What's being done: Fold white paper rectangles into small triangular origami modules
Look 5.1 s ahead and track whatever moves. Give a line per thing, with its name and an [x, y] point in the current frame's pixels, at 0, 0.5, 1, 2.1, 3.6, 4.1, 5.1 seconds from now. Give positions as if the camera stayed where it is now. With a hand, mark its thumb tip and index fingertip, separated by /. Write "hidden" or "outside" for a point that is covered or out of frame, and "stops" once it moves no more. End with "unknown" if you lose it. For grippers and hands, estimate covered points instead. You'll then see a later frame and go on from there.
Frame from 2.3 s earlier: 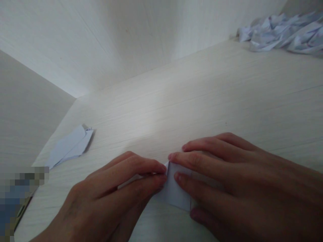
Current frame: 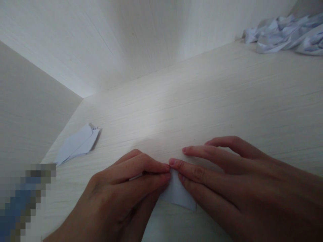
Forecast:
small folded white paper: [175, 188] [175, 188] [174, 187] [170, 185] [232, 216] [235, 202] [240, 223]
left hand: [163, 185]/[184, 181] [160, 184]/[187, 184] [165, 188]/[184, 189] [158, 217]/[165, 174] outside outside outside/[242, 235]

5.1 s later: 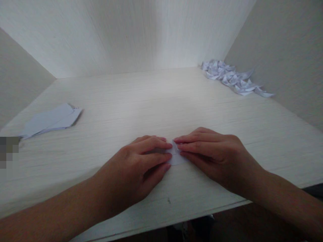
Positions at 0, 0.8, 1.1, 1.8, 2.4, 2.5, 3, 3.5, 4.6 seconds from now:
left hand: [168, 162]/[176, 160] [170, 157]/[176, 159] [169, 158]/[181, 155] [171, 152]/[176, 152] [170, 156]/[174, 157] [167, 156]/[173, 158] [164, 157]/[177, 157] [165, 164]/[174, 165] [151, 174]/[173, 160]
right hand: [184, 151]/[175, 154] [180, 151]/[175, 153] [180, 150]/[173, 154] [181, 151]/[173, 156] [182, 153]/[173, 157] [181, 155]/[171, 158] [178, 154]/[169, 160] stops

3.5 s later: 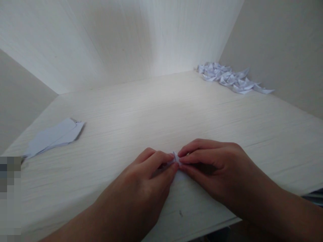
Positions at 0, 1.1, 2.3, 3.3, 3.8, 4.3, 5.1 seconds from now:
small folded white paper: [177, 163] [178, 164] [178, 165] [179, 166] [177, 168] [178, 168] [177, 174]
left hand: [171, 173]/[180, 173] [158, 186]/[179, 168] [168, 190]/[185, 173] [172, 197]/[180, 179] [174, 198]/[178, 185] [175, 182]/[182, 178] [174, 168]/[169, 159]
right hand: [183, 162]/[175, 168] [183, 163]/[174, 167] [191, 176]/[187, 180] [190, 173]/[177, 155] [189, 181]/[177, 168] unknown

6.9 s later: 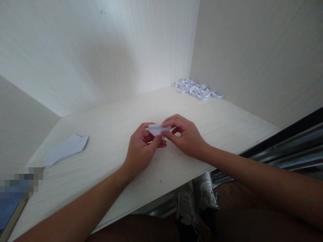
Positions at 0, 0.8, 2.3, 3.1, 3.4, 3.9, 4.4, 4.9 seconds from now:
left hand: [167, 134]/[159, 127] [168, 136]/[163, 132] [159, 132]/[154, 139] [161, 133]/[154, 129] [157, 131]/[148, 123] [163, 135]/[161, 127] [164, 135]/[159, 126] [164, 134]/[159, 130]
right hand: [163, 132]/[160, 129] [163, 132]/[164, 129] [165, 132]/[171, 125] [165, 131]/[174, 128] [167, 128]/[168, 131] [164, 133]/[161, 128] [162, 134]/[161, 127] [162, 133]/[162, 133]

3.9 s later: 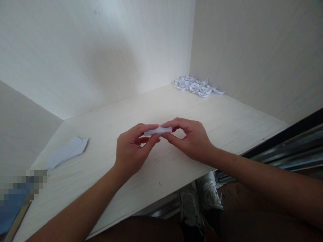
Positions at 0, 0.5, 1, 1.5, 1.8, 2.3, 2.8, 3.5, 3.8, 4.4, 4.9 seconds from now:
small folded white paper: [158, 130] [157, 130] [157, 132] [157, 133] [157, 133] [158, 134] [156, 136] [160, 138] [161, 132] [154, 135] [161, 137]
left hand: [161, 136]/[159, 127] [162, 135]/[157, 126] [162, 134]/[157, 130] [162, 133]/[159, 133] [162, 133]/[159, 132] [162, 133]/[161, 133] [164, 135]/[162, 134] [163, 136]/[161, 136] [147, 125]/[142, 128] [154, 133]/[149, 127] [157, 135]/[157, 133]
right hand: [162, 133]/[159, 128] [160, 134]/[159, 126] [160, 133]/[160, 133] [160, 133]/[161, 135] [160, 132]/[160, 135] [163, 130]/[160, 132] [162, 132]/[160, 135] [163, 133]/[164, 140] [167, 128]/[169, 137] [166, 127]/[169, 136] [164, 141]/[161, 133]

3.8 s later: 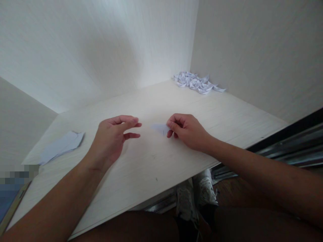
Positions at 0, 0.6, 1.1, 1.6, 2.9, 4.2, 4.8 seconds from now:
small folded white paper: [160, 128] [153, 131] [159, 133] [159, 127] [157, 128] [156, 122] [158, 122]
left hand: [145, 120]/[140, 124] [152, 128]/[148, 123] [156, 131]/[155, 129] [155, 127]/[155, 124] [157, 127]/[152, 120] [157, 127]/[152, 128] [156, 127]/[156, 126]
right hand: [166, 124]/[168, 133] [165, 123]/[168, 132] [163, 137]/[160, 129] [164, 128]/[165, 127] [157, 133]/[157, 127] [152, 127]/[159, 131] [154, 127]/[160, 130]

